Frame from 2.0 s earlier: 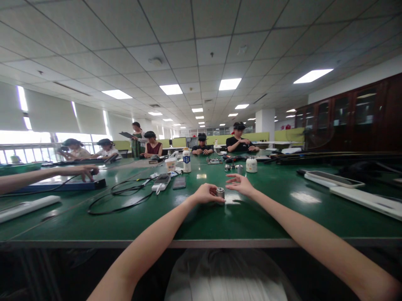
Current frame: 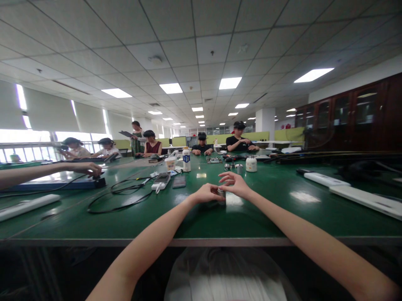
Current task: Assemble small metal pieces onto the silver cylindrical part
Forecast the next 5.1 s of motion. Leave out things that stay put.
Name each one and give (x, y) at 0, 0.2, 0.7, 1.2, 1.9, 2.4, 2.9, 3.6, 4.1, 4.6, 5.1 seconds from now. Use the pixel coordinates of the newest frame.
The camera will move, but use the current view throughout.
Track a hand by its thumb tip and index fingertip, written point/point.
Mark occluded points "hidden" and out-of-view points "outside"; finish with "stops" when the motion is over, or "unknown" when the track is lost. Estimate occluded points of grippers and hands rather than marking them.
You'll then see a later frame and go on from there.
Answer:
right hand: (220, 189)/(219, 176) (220, 188)/(220, 174) (220, 187)/(221, 172) (220, 189)/(220, 175) (232, 194)/(229, 184) (234, 198)/(229, 191) (220, 189)/(219, 183) (220, 188)/(220, 183) (216, 188)/(219, 182) (226, 182)/(228, 176) (228, 196)/(227, 191)

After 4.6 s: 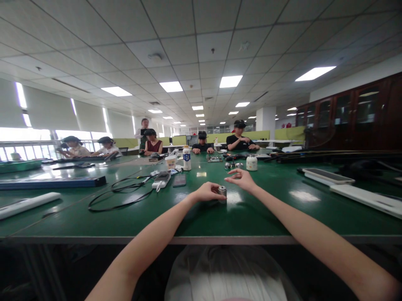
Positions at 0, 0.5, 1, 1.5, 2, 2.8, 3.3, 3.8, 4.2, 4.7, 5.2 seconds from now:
left hand: (226, 199)/(226, 194) (226, 200)/(225, 194) (225, 200)/(225, 192) (226, 199)/(224, 195) (226, 199)/(226, 194) (226, 200)/(226, 194) (226, 200)/(224, 196) (226, 200)/(225, 195) (225, 187)/(223, 186) (222, 181)/(221, 182) (217, 193)/(214, 190)
right hand: (226, 180)/(228, 175) (229, 194)/(228, 190) (220, 186)/(221, 183) (217, 187)/(221, 183) (229, 182)/(231, 176) (229, 182)/(229, 178) (223, 186)/(223, 182) (221, 184)/(222, 181) (227, 179)/(223, 180) (222, 199)/(221, 196) (223, 199)/(220, 195)

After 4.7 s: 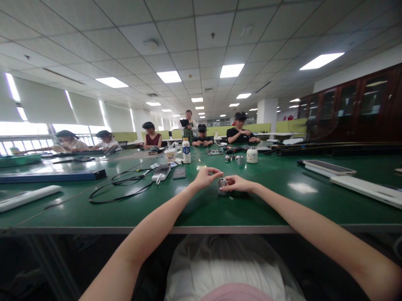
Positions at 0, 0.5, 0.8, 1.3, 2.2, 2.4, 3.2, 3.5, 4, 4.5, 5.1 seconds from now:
left hand: (222, 173)/(221, 174) (217, 185)/(214, 182) (217, 181)/(215, 176) (220, 181)/(219, 179) (226, 178)/(224, 172) (226, 179)/(224, 173) (224, 180)/(224, 172) (225, 180)/(225, 174) (213, 182)/(211, 177) (218, 174)/(216, 170) (226, 179)/(225, 172)

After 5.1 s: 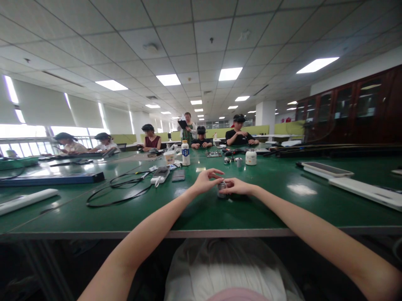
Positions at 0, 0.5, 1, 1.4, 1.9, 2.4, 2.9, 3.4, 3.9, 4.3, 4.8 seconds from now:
left hand: (225, 181)/(224, 175) (224, 182)/(223, 174) (216, 179)/(213, 174) (214, 190)/(212, 183) (223, 181)/(221, 173) (224, 182)/(223, 174) (224, 182)/(222, 174) (215, 186)/(212, 179) (203, 175)/(206, 182) (213, 190)/(209, 186) (222, 179)/(221, 179)

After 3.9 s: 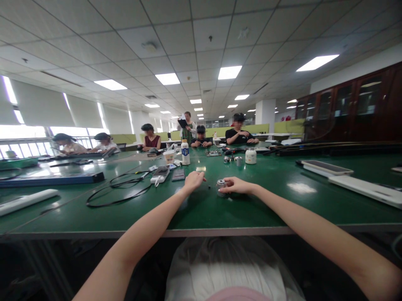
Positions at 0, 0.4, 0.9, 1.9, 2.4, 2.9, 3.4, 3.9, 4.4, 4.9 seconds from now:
left hand: (202, 174)/(205, 182) (212, 189)/(209, 185) (221, 178)/(221, 178) (223, 180)/(225, 177) (222, 179)/(224, 174) (220, 175)/(219, 169) (209, 189)/(210, 181) (223, 178)/(221, 170) (222, 179)/(224, 171) (222, 177)/(219, 168)

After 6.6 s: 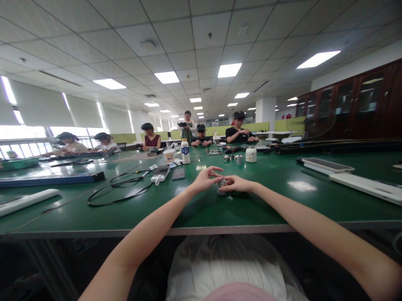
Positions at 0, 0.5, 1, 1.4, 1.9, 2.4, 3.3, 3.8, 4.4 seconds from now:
left hand: (223, 180)/(223, 170) (214, 180)/(212, 177) (217, 176)/(215, 172) (225, 178)/(224, 172) (224, 180)/(223, 169) (217, 179)/(215, 172) (224, 177)/(221, 172) stops

